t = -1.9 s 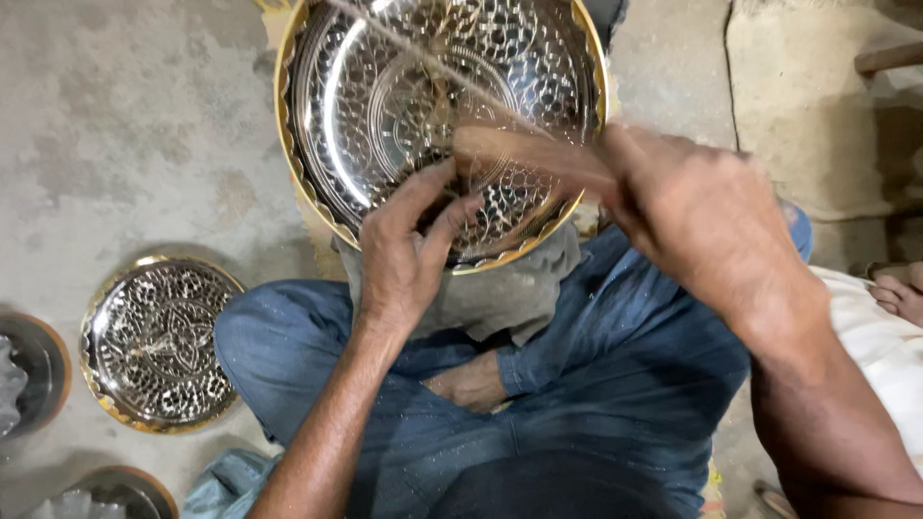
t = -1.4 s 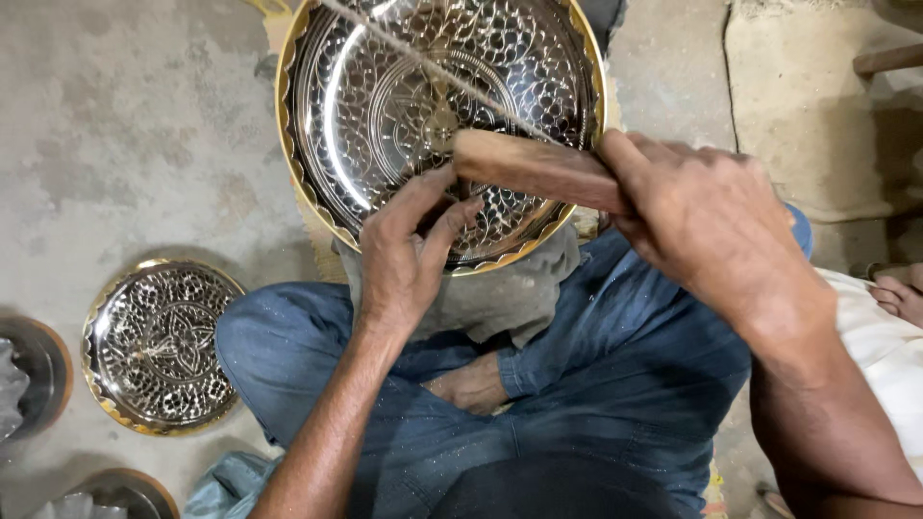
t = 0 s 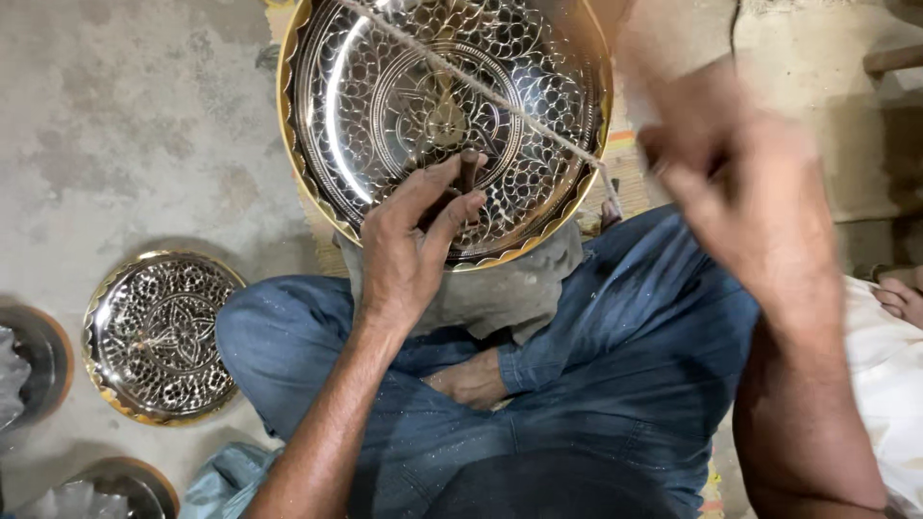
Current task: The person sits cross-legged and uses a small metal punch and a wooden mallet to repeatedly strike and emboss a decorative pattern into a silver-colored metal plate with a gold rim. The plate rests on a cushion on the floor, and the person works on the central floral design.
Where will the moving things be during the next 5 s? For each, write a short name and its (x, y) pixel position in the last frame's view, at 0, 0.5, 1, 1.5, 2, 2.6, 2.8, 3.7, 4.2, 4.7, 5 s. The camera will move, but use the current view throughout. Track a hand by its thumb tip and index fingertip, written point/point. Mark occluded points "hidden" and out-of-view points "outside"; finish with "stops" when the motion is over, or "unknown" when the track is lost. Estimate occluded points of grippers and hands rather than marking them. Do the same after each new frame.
wooden mallet stick: (656, 72) (593, 181) (605, 118) (601, 143) (583, 188) (590, 189) (580, 198) (580, 236) (611, 185) (587, 193) (588, 200)
small metal punch: (467, 174) (468, 178) (467, 175) (467, 175) (466, 182) (470, 190) (468, 197) (474, 171) (476, 180) (472, 185) (471, 188)
right hand: (646, 152)/(670, 134) (621, 216)/(625, 159) (626, 201)/(634, 160) (612, 218)/(640, 166) (617, 225)/(627, 184) (609, 233)/(622, 191) (608, 237)/(617, 194) (591, 284)/(603, 217) (625, 231)/(640, 174) (621, 236)/(628, 197) (615, 238)/(623, 194)

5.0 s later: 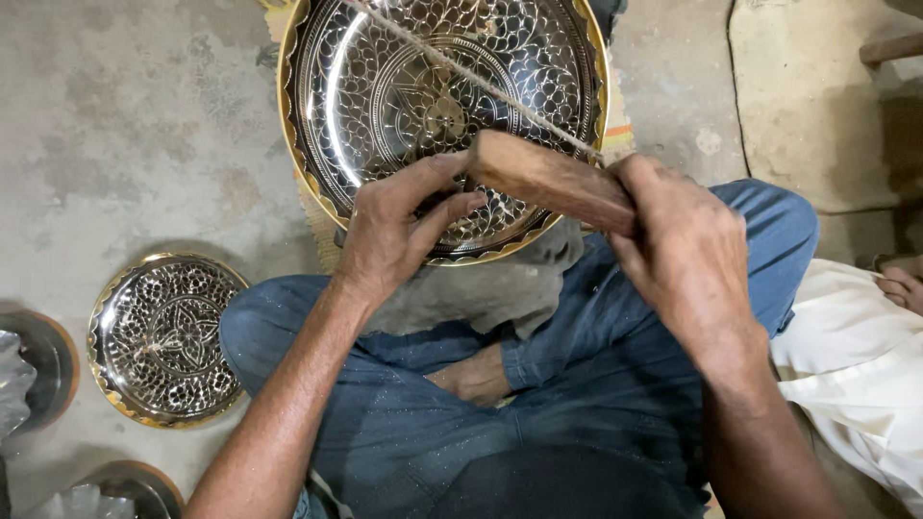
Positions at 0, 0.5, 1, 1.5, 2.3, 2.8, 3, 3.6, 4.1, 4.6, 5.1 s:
wooden mallet stick: (587, 193) (602, 178) (629, 158) (632, 151) (585, 189) (591, 183) (585, 191) (579, 193) (597, 189) (671, 138) (607, 162)
small metal punch: (470, 183) (476, 171) (480, 172) (482, 172) (479, 176) (482, 174) (479, 177) (479, 177) (474, 164) stops
right hand: (614, 231)/(621, 186) (614, 222)/(636, 175) (598, 208)/(640, 172) (597, 203)/(637, 161) (610, 229)/(617, 180) (615, 231)/(626, 179) (610, 237)/(621, 185) (606, 239)/(616, 186) (603, 231)/(622, 181) (611, 161)/(654, 132) (617, 207)/(632, 151)

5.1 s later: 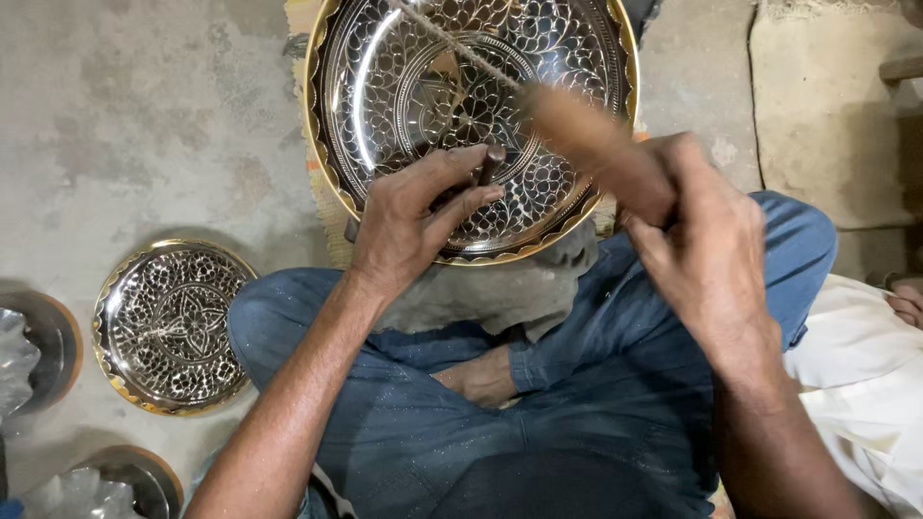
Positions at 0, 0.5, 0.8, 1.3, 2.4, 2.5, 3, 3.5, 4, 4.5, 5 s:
wooden mallet stick: (627, 169) (590, 187) (606, 176) (633, 138) (614, 166) (609, 167) (609, 173) (622, 168) (618, 166) (631, 149) (625, 130)
left hand: (491, 202)/(489, 158) (490, 203)/(487, 158) (496, 185)/(487, 139) (497, 187)/(487, 148) (499, 198)/(482, 154) (496, 199)/(480, 158) (492, 194)/(485, 159) (493, 198)/(483, 158) stops
right hand: (635, 214)/(654, 159) (625, 233)/(640, 192) (629, 219)/(642, 163) (641, 181)/(650, 117) (642, 208)/(650, 155) (637, 204)/(650, 159) (641, 196)/(646, 155) (642, 187)/(655, 155) (642, 192)/(649, 145) (640, 187)/(660, 143) (629, 185)/(661, 138)

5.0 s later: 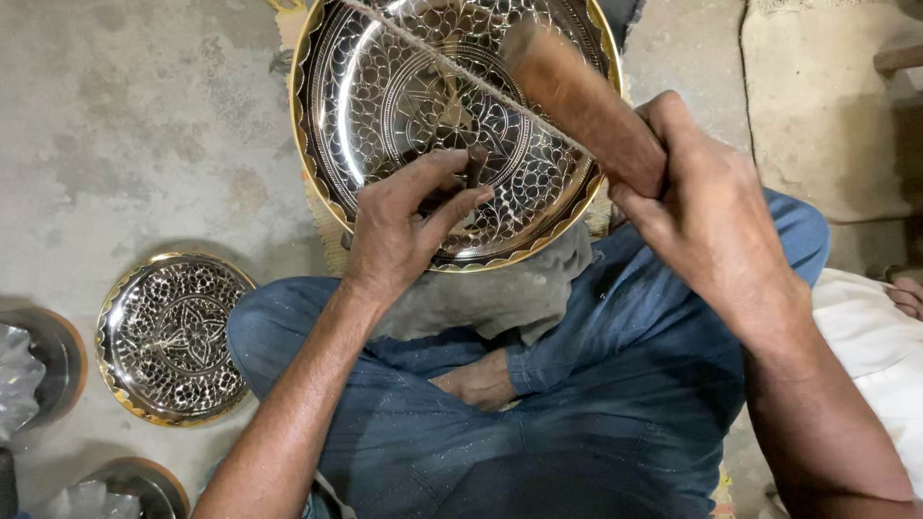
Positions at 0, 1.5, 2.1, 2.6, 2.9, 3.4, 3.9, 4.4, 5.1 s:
wooden mallet stick: (613, 133) (599, 176) (611, 151) (593, 186) (598, 193) (605, 192) (607, 210) (604, 206) (594, 180)
small metal punch: (475, 169) (470, 178) (477, 172) (473, 185) (473, 193) (475, 180) (500, 182) (474, 161) (447, 190)
left hand: (483, 204)/(469, 161) (482, 201)/(474, 163) (482, 206)/(477, 166) (482, 206)/(477, 166) (480, 212)/(473, 171) (484, 211)/(481, 175) (514, 211)/(505, 170) (489, 193)/(481, 163) (475, 202)/(448, 177)
right hand: (619, 187)/(649, 139) (630, 214)/(638, 166) (616, 215)/(640, 163) (623, 223)/(644, 184) (626, 227)/(637, 187) (624, 237)/(644, 191) (623, 250)/(629, 187) (624, 251)/(629, 182) (630, 206)/(616, 145)

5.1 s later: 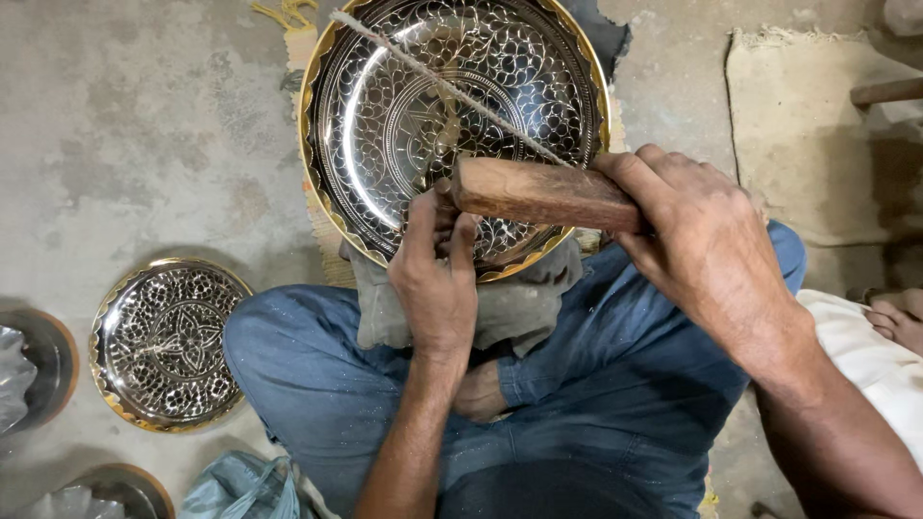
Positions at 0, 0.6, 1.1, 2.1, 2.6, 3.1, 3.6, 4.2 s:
wooden mallet stick: (584, 199) (594, 232) (590, 167) (562, 108) (552, 95) (545, 91) (602, 132) (592, 141)
small metal punch: (444, 205) (478, 188) (441, 222) (440, 195) (442, 197) (442, 196) (447, 206) (448, 205)
left hand: (471, 217)/(445, 192) (491, 221)/(480, 189) (468, 213)/(447, 196) (471, 210)/(449, 201) (471, 211)/(445, 204) (469, 211)/(450, 201) (471, 211)/(444, 196) (470, 217)/(440, 192)
right hand: (618, 225)/(605, 167) (615, 275)/(618, 209) (605, 174)/(596, 129) (575, 118)/(591, 85) (591, 113)/(589, 58) (593, 135)/(589, 73) (605, 121)/(606, 96) (631, 131)/(618, 110)

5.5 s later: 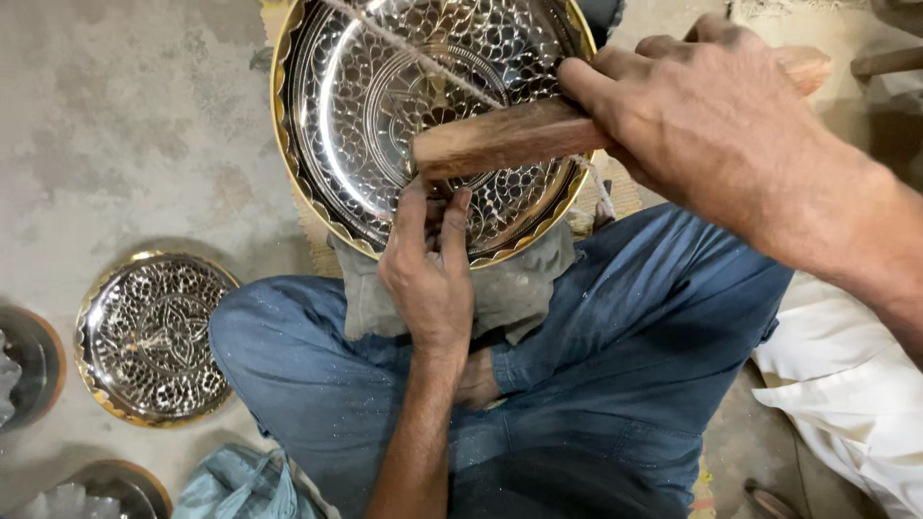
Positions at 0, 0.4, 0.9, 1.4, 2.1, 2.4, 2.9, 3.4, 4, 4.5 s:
wooden mallet stick: (591, 121) (586, 128) (589, 118) (565, 101) (589, 137) (580, 130) (625, 204) (629, 158) stops
small metal punch: (440, 189) (442, 187) (442, 185) (441, 179) (445, 191) (444, 183) (497, 173) (504, 172) (504, 178) (507, 180)
left hand: (463, 200)/(433, 174) (459, 199)/(425, 170) (464, 203)/(439, 178) (462, 202)/(436, 175) (461, 205)/(434, 173) (463, 202)/(440, 168) (511, 202)/(502, 179) (516, 204)/(507, 171) stops
right hand: (613, 108)/(606, 78) (613, 138)/(614, 111) (610, 119)/(613, 89) (588, 149)/(602, 97) (602, 131)/(611, 99) (621, 161)/(622, 115) (625, 244)/(638, 198) (666, 185)/(672, 159) (652, 183)/(655, 145) (650, 192)/(657, 156)

